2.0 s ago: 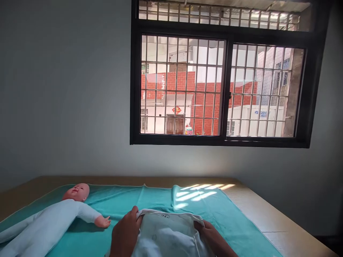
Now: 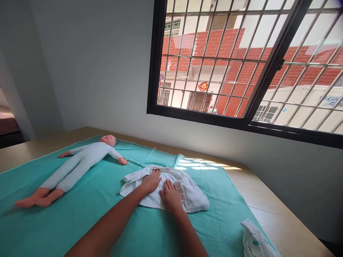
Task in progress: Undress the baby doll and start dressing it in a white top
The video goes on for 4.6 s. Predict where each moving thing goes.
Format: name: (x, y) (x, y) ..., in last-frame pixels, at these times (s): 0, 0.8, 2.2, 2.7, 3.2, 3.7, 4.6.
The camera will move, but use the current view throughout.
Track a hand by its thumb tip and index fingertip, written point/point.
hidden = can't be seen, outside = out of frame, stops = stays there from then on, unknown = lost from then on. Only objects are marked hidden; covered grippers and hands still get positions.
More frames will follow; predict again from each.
left hand: (162, 177)/(162, 172) (159, 172)/(160, 166) (158, 171)/(158, 167) (169, 218)/(172, 201) (176, 206)/(179, 209) (179, 213)/(178, 215) (182, 211)/(185, 199)
right hand: (161, 190)/(162, 181) (171, 166)/(170, 168) (164, 192)/(166, 182) (197, 195)/(199, 199) (195, 195)/(197, 194) (205, 195)/(202, 191) (200, 180)/(195, 176)

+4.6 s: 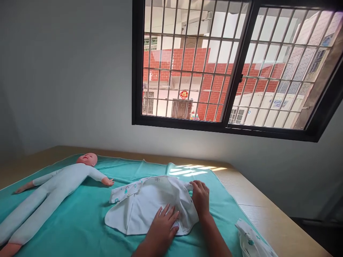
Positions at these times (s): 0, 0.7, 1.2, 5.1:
left hand: (180, 229)/(181, 213) (130, 192)/(132, 186) (109, 176)/(110, 173) unknown
right hand: (193, 189)/(188, 184) (167, 204)/(165, 194) (167, 203)/(166, 196) (163, 167)/(165, 162)

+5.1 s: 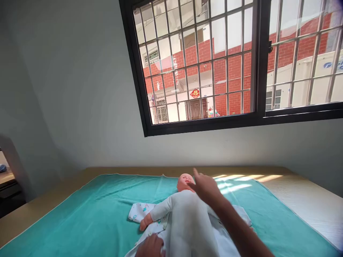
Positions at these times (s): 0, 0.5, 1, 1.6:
baby doll: (189, 225) (193, 209) (175, 220) (187, 234)
right hand: (184, 189)/(187, 180) (165, 216)/(157, 207) (161, 210)/(152, 203) (163, 206)/(162, 210)

